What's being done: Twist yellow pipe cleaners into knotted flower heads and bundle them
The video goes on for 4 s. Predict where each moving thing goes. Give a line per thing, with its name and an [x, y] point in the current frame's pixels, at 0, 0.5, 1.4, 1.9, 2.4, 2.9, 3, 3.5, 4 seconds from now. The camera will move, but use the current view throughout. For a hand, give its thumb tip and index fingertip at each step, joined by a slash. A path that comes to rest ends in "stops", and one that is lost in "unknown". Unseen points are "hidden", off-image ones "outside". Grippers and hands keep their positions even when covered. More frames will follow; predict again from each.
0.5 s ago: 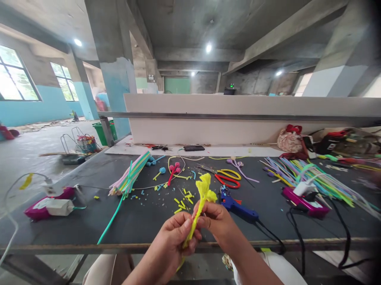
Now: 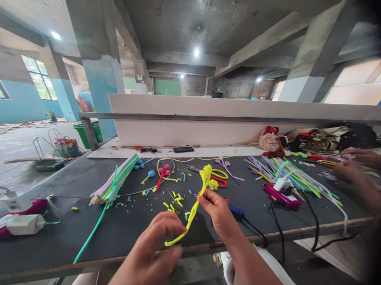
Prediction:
yellow pipe cleaner flower bundle: [199, 199] [202, 200] [197, 204] [196, 206] [194, 212] [190, 211] [190, 211] [189, 214] [186, 212]
left hand: [168, 257]/[169, 244] [169, 244]/[170, 242] [184, 219]/[182, 227] [186, 231]/[189, 221] [180, 229]/[181, 221] [177, 229]/[184, 221] [177, 228]/[183, 224] [175, 225]/[181, 226] [172, 226]/[178, 221]
right hand: [198, 195]/[198, 201] [202, 195]/[200, 199] [195, 205]/[196, 204] [193, 210]/[194, 211] [194, 216]/[192, 215] [186, 214]/[188, 216] [185, 214]/[187, 217] [184, 219]/[184, 221] [182, 211]/[182, 216]

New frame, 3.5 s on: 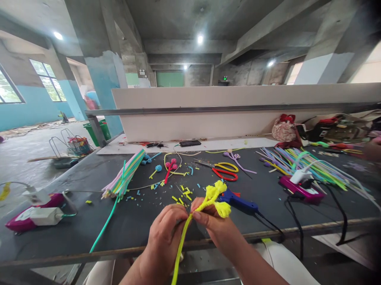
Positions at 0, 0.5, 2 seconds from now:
right hand: [194, 214]/[194, 216] [192, 206]/[192, 211] [194, 218]/[192, 219]

